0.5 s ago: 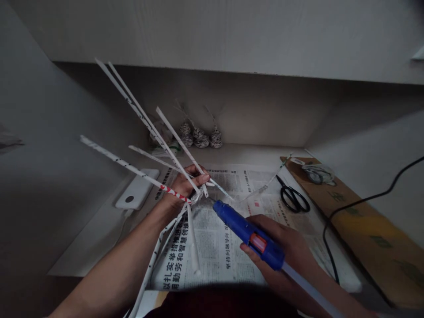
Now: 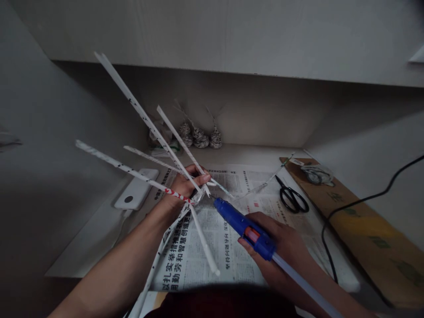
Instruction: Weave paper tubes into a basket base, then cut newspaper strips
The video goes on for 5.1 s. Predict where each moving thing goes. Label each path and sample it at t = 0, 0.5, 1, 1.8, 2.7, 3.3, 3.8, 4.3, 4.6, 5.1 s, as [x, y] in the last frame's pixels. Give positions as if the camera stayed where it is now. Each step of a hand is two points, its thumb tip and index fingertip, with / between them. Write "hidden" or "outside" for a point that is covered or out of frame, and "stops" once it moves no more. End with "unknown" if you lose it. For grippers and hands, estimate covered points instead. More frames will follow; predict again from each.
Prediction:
woven paper tube basket base: [197, 197] [199, 197] [198, 196] [200, 196] [196, 194] [195, 193] [198, 194] [197, 194] [199, 195] [196, 186]
blue hot glue gun: [248, 231] [244, 221] [243, 218] [247, 223] outside [402, 224] [367, 213] stops
right hand: [244, 234]/[243, 233] [242, 229]/[241, 224] [242, 227]/[248, 229] [243, 236]/[242, 226] outside [375, 230]/[369, 218] unknown

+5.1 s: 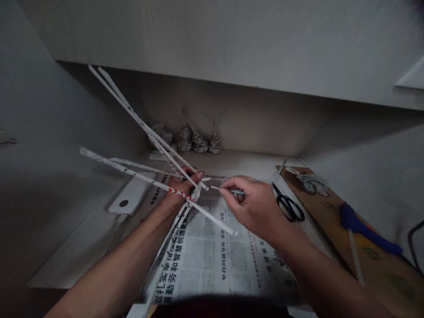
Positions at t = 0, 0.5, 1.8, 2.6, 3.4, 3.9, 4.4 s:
woven paper tube basket base: [195, 193] [197, 193] [201, 195] [201, 194] [203, 196] stops
right hand: [225, 189]/[221, 190] [219, 192]/[216, 194] [214, 191]/[212, 187] [222, 191]/[221, 193] [220, 191]/[220, 195] stops

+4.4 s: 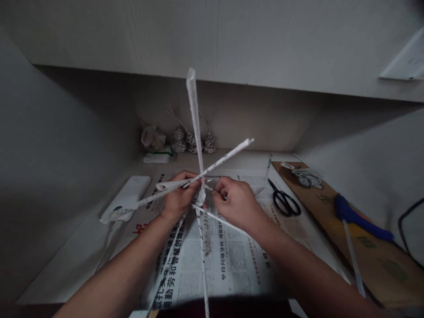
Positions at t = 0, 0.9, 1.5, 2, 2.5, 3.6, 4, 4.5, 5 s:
left hand: [200, 178]/[199, 180] [205, 181]/[204, 183] [208, 184]/[206, 184] [208, 184]/[206, 184] [207, 185]/[205, 187] unknown
right hand: [217, 193]/[217, 196] [213, 192]/[212, 194] [215, 190]/[216, 195] [205, 192]/[206, 194] [208, 193]/[210, 195] [211, 186]/[209, 183] [209, 188]/[208, 186] [209, 192]/[207, 192] [211, 191]/[208, 191]

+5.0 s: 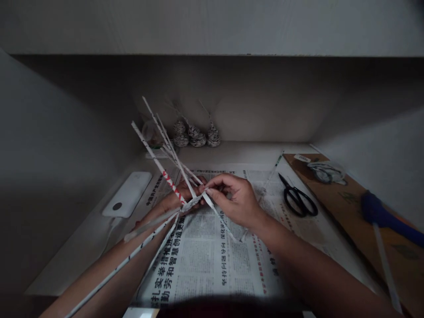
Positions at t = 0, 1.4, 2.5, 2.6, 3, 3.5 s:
woven paper tube basket base: [191, 203] [201, 195] [194, 186] [193, 185] [199, 182] [212, 162]
left hand: [206, 189]/[201, 193] [208, 181]/[204, 179] [191, 173]/[190, 173] [191, 173]/[189, 173] [196, 171]/[194, 171] [208, 155]/[205, 157]
right hand: [208, 189]/[206, 189] [213, 182]/[213, 182] [254, 169]/[258, 176] [255, 167]/[258, 173] [271, 153]/[275, 142] [283, 160]/[299, 147]

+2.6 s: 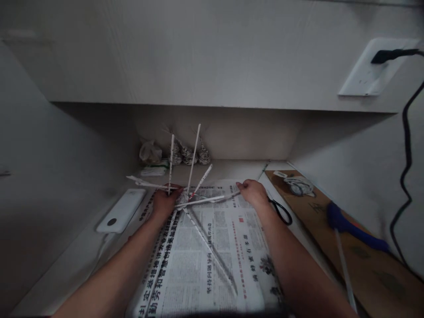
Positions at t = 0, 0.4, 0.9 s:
woven paper tube basket base: [184, 200] [190, 197] [202, 178]
left hand: [183, 189]/[181, 189] [188, 187]/[186, 187] [199, 173]/[197, 174]
right hand: [239, 182]/[242, 188] [250, 170]/[253, 161] [263, 176]/[274, 165]

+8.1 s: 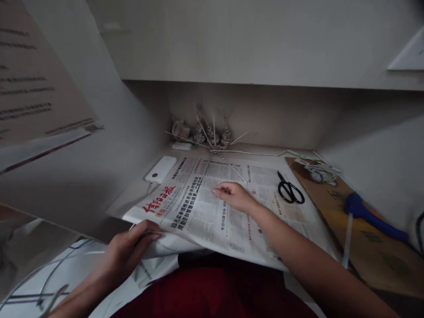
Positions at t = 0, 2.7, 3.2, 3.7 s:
folded newspaper with red masthead: [215, 210] [185, 181] [215, 207] [215, 207]
single newspaper sheet: hidden hidden [334, 176] [281, 147]
left hand: [157, 234]/[160, 236] [184, 221]/[196, 201] [184, 234]/[212, 220] [202, 258]/[214, 212]

